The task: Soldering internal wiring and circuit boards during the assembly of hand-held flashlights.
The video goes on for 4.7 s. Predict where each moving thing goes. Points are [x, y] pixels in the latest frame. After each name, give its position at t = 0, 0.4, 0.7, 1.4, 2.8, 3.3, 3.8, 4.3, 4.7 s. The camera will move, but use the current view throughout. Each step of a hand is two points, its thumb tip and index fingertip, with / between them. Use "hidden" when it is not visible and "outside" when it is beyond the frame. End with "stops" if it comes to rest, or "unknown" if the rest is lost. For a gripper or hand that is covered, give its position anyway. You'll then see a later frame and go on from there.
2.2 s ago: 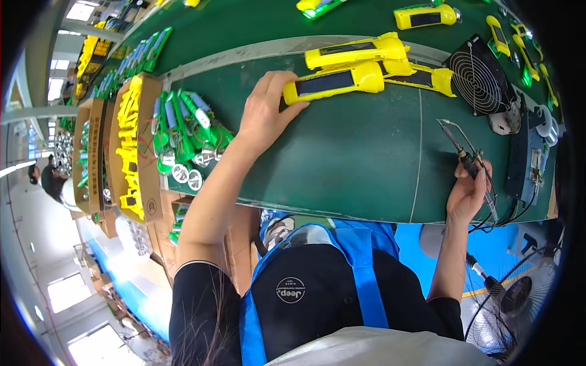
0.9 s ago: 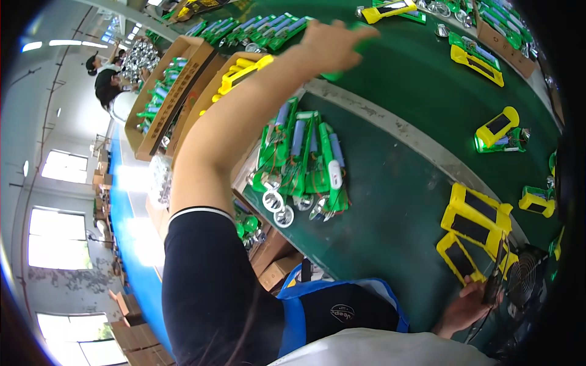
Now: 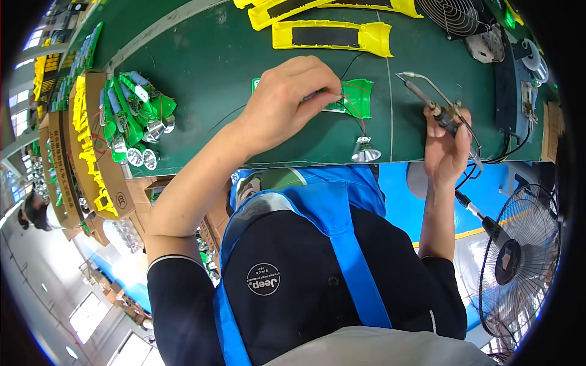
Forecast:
soldering iron with solder feeder: [443, 117] [413, 123] [407, 126] [408, 128] [405, 83] [404, 86] [392, 87] stops
green flashlight half with battery and circuit board: [313, 98] [313, 98] [313, 101] [313, 102] [302, 118] stops
yellow flashlight shell with solar panel: [331, 37] [331, 37] [331, 37] [331, 37] [350, 71] [355, 76] [349, 76] stops
left hand: [328, 99]/[334, 91] [312, 104]/[311, 98] [314, 105]/[313, 99] [315, 105]/[314, 100] [298, 66]/[299, 63] [311, 58]/[304, 55] [313, 56]/[303, 55] [312, 60]/[305, 57] [317, 63]/[309, 60]
right hand: [463, 129]/[452, 120] [423, 119]/[422, 115] [414, 123]/[414, 118] [415, 128]/[416, 121] [392, 100]/[400, 75] [410, 77]/[408, 80] [400, 77]/[401, 79] [401, 80]/[402, 81] [397, 84]/[402, 83]

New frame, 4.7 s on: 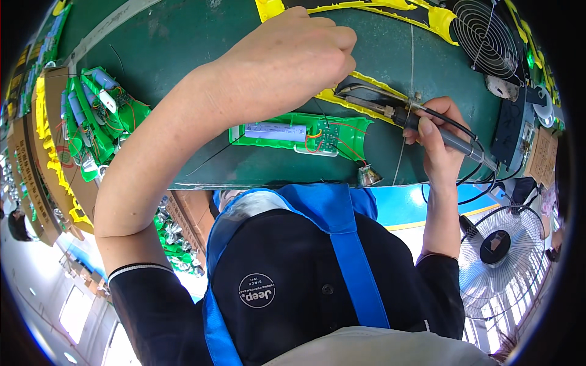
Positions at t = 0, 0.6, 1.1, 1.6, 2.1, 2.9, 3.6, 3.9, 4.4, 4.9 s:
soldering iron with solder feeder: [410, 120] [429, 121] [433, 121] [457, 102] [450, 113] [435, 125] [457, 131] [452, 131] [461, 134] [454, 136]
yellow flashlight shell with solar panel: [366, 98] [370, 98] [370, 96] [384, 104] [358, 100] [356, 105] [355, 104] [354, 100] [360, 104] [360, 104]
left hand: [340, 80]/[333, 74] [337, 80]/[331, 74] [333, 81]/[333, 75] [344, 120]/[352, 119] [357, 113]/[361, 108] [358, 111]/[354, 107] [358, 109]/[353, 107] [360, 108]/[355, 103] [328, 102]/[325, 73] [307, 137]/[325, 132]
right hand: [421, 118]/[421, 111] [445, 130]/[436, 115] [451, 136]/[444, 116] [468, 117]/[466, 98] [466, 125]/[455, 105] [443, 121]/[440, 114] [472, 131]/[459, 121] [470, 138]/[457, 126] [477, 146]/[465, 130] [471, 146]/[460, 132]

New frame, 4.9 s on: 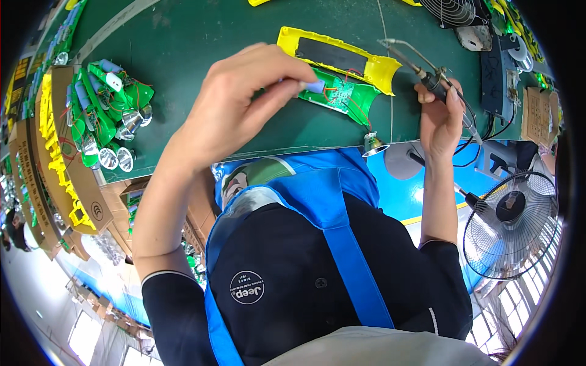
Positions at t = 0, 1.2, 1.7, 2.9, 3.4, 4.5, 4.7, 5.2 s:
soldering iron with solder feeder: [438, 87] [406, 101] [417, 99] [470, 63] [419, 6] [452, 64] [380, 9] [407, 46]
green flashlight half with battery and circuit board: [320, 90] [318, 95] [318, 92] [314, 97] outside outside hidden hidden
yellow flashlight shell with solar panel: [337, 59] [337, 59] [337, 59] [325, 75] outside outside hidden hidden
green flashlight half with battery and circuit board: hidden hidden hidden hidden [70, 8] [100, 15] [112, 7] [318, 70]
yellow flashlight shell with solar panel: outside outside outside outside outside outside outside [336, 32]
left hand: [294, 89]/[309, 79] [313, 98]/[319, 94] [311, 98]/[316, 94] [295, 87]/[310, 63] outside [101, 11]/outside outside [312, 98]/[300, 61]
right hand: [456, 91]/[443, 82] [414, 92]/[408, 89] [435, 92]/[421, 89] [479, 85]/[475, 60] [400, 2]/outside [444, 85]/[454, 54] [366, 42]/[380, 17] [391, 55]/[401, 28]

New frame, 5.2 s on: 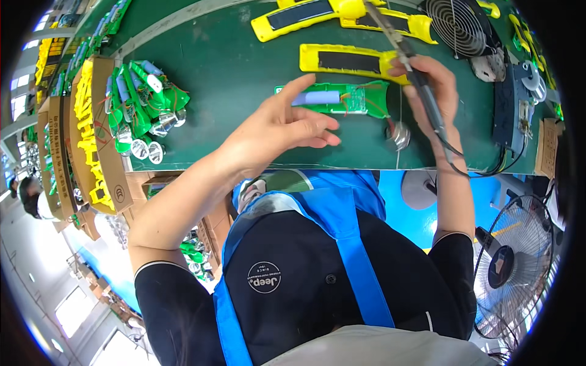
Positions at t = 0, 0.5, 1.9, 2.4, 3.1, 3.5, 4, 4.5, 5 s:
soldering iron with solder feeder: [417, 78] [445, 147] [413, 135] [421, 136] [447, 92] [444, 74] [410, 92] [406, 93] [402, 94]
green flashlight half with battery and circuit board: [331, 98] [339, 96] [335, 101] [335, 100] [327, 104] [317, 114] stops
yellow flashlight shell with solar panel: [353, 63] [351, 65] [351, 65] [351, 65] [351, 65] [351, 65] [366, 81] [366, 90] [366, 88]
left hand: [325, 121]/[320, 87] [355, 100]/[355, 93] [339, 103]/[345, 98] [339, 102]/[344, 98] [336, 105]/[337, 99] [386, 101]/[380, 96] [326, 76]/[321, 77] [327, 74]/[325, 72] [328, 71]/[325, 70]
right hand: [402, 86]/[412, 61] [457, 156]/[451, 143] [424, 134]/[424, 130] [430, 139]/[429, 129] [458, 110]/[458, 91] [441, 86]/[451, 69] [398, 102]/[409, 81] [417, 85]/[413, 87] [409, 86]/[408, 86]

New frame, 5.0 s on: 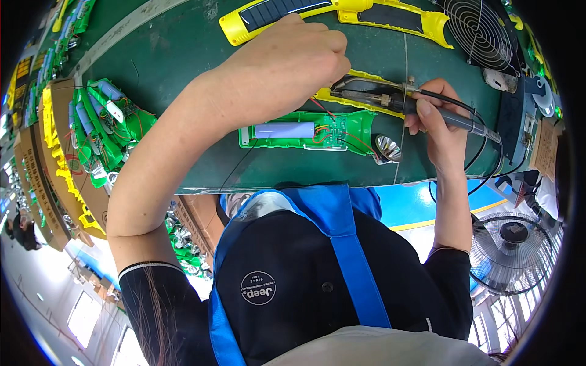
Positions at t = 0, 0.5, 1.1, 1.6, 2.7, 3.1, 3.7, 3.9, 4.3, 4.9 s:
soldering iron with solder feeder: [409, 105] [422, 106] [432, 105] [436, 103] [453, 108] [434, 116] [441, 117] [446, 118] [455, 118] [452, 117]
yellow flashlight shell with solar panel: [366, 92] [368, 94] [367, 87] [370, 85] [344, 90] [345, 92] [345, 93] [345, 92] [345, 93] [350, 90]
left hand: [323, 76]/[319, 75] [333, 78]/[328, 76] [334, 78]/[329, 73] [300, 100]/[303, 89] [353, 98]/[358, 94] [357, 98]/[356, 95] [358, 97]/[354, 94] [357, 96]/[353, 94] [356, 94]/[356, 89] [275, 137]/[272, 133]
right hand: [419, 99]/[417, 95] [438, 105]/[429, 98] [451, 116]/[441, 100] [456, 115]/[446, 95] [471, 108]/[459, 97] [447, 109]/[438, 106] [456, 115]/[442, 107] [462, 116]/[447, 106] [474, 124]/[458, 111] [471, 126]/[456, 108]

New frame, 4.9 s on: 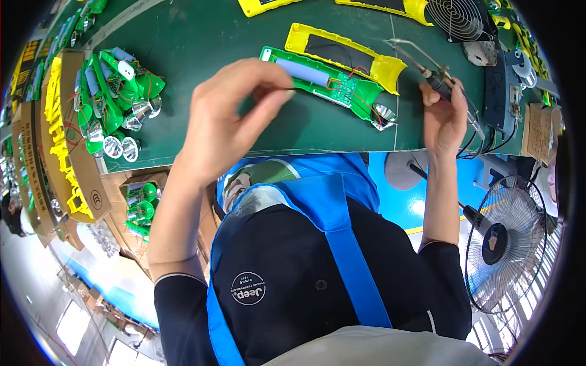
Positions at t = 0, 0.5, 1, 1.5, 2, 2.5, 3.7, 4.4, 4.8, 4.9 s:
soldering iron with solder feeder: [440, 85] [417, 93] [406, 97] [417, 101] [462, 69] [416, 33] [442, 25] [399, 45] [439, 58] [460, 66]
green flashlight half with battery and circuit board: [320, 81] [325, 85] [325, 90] [325, 90] [324, 86] [310, 106] outside outside outside hidden
yellow flashlight shell with solar panel: [344, 57] [344, 57] [344, 57] [344, 57] [347, 59] [318, 82] outside outside outside hidden
yellow flashlight shell with solar panel: outside outside outside outside outside outside [298, 1] [345, 5] [357, 12] [357, 12]
green flashlight half with battery and circuit board: hidden hidden hidden hidden hidden hidden outside outside [224, 33] [296, 58]
left hand: [278, 91]/[275, 83] [313, 93]/[319, 91] [313, 90]/[318, 88] [315, 89]/[319, 89] [330, 45]/[334, 33] [281, 118]/[286, 89] [256, 22]/[256, 10] outside [254, 53]/[246, 17] [305, 82]/[288, 44]
right hand: [458, 90]/[442, 77] [431, 85]/[418, 85] [416, 87]/[408, 88] [428, 94]/[417, 90] [459, 81]/[463, 65] [401, 17]/outside [423, 16]/[438, 2] [386, 57]/[401, 38] [427, 74]/[442, 50] [454, 88]/[472, 67]

